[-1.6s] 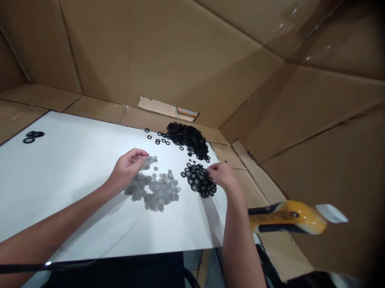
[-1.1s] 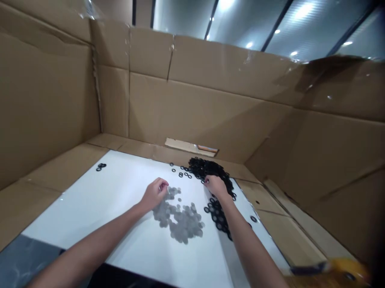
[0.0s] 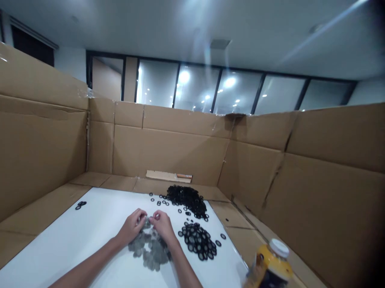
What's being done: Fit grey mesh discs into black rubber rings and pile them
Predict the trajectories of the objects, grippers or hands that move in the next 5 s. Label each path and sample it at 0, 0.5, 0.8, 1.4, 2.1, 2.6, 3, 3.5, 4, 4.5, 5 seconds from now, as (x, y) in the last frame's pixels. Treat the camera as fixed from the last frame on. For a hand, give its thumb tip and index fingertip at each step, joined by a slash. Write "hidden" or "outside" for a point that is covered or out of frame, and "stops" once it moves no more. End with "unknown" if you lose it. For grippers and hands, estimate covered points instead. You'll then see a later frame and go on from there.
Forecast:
black rubber ring: (151, 218) (148, 210) (141, 212) (142, 213) (153, 215) (153, 217) stops
grey mesh disc: hidden hidden hidden (155, 230) (153, 216) (153, 218) (153, 218) (153, 217) hidden hidden hidden
left hand: (146, 217)/(147, 219) (147, 208)/(146, 211) (140, 208)/(139, 213) (141, 209)/(140, 216) (150, 216)/(150, 219) (152, 217)/(153, 219) (154, 216)/(154, 221) (154, 217)/(153, 218) (149, 217)/(152, 217) (153, 216)/(153, 220) (156, 218)/(155, 223)
right hand: (150, 219)/(153, 220) (147, 219)/(152, 217) (152, 249)/(153, 242) (158, 233)/(157, 232) (153, 219)/(155, 217) (153, 216)/(155, 220) stops

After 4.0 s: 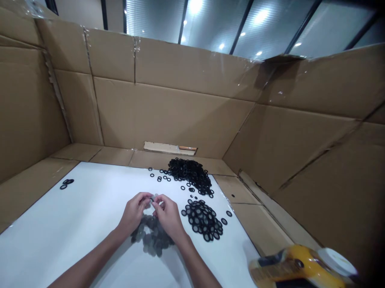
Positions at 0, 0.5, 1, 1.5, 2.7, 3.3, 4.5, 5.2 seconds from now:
left hand: (149, 199)/(152, 198) (153, 199)/(153, 202) (157, 203)/(156, 207) (155, 201)/(154, 204) (157, 202)/(157, 207) (153, 199)/(153, 199) (153, 198)/(154, 200) (155, 200)/(156, 204)

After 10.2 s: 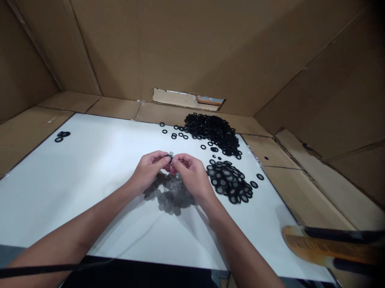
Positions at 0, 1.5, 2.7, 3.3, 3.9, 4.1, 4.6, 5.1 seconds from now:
left hand: (172, 157)/(171, 161) (172, 158)/(169, 158) (172, 160)/(172, 165) (167, 160)/(169, 160) (163, 164)/(162, 166) (164, 163)/(170, 161) (171, 158)/(170, 160) (171, 158)/(171, 162)
right hand: (171, 159)/(173, 164) (173, 160)/(173, 162) (172, 160)/(174, 165) (170, 161)/(172, 158) (179, 163)/(171, 163) (179, 163)/(173, 163) (173, 159)/(173, 162) (172, 160)/(173, 164)

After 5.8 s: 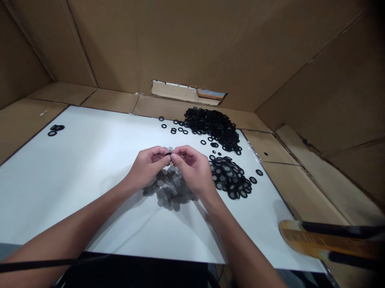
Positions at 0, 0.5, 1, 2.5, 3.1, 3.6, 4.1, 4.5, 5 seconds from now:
black rubber ring: (170, 156) (171, 158) (172, 158) (169, 155) (169, 155) (223, 154) hidden hidden hidden
grey mesh disc: hidden hidden hidden (169, 155) (169, 155) (223, 154) hidden hidden hidden
black rubber ring: hidden hidden hidden hidden hidden hidden hidden (203, 129) (170, 151)
left hand: (174, 156)/(171, 158) (176, 159)/(172, 161) (176, 158)/(172, 161) (172, 154)/(170, 159) (171, 154)/(169, 158) (169, 151)/(168, 152) (168, 151)/(169, 154) (178, 148)/(177, 150) (170, 151)/(167, 154)
right hand: (171, 155)/(172, 156) (173, 156)/(174, 160) (174, 155)/(175, 159) (173, 154)/(172, 160) (173, 153)/(172, 159) (227, 155)/(225, 159) (207, 132)/(205, 127) (202, 132)/(199, 129) (170, 151)/(169, 153)

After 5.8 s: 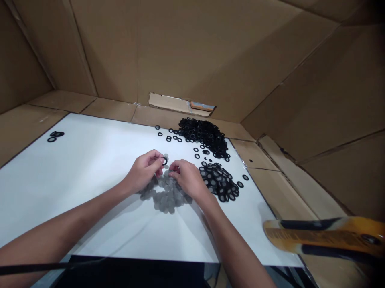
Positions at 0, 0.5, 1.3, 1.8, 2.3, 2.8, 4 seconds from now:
left hand: (165, 158)/(163, 164) (164, 156)/(161, 160) (171, 164)/(168, 164) (169, 161)/(166, 163) (168, 162)/(165, 164) (166, 157)/(165, 162) (166, 157)/(167, 160)
right hand: (171, 173)/(169, 172) (170, 166)/(169, 166) (167, 163)/(171, 162) (166, 162)/(168, 162) (168, 162)/(170, 164) (167, 159)/(167, 163) (166, 160)/(167, 162)

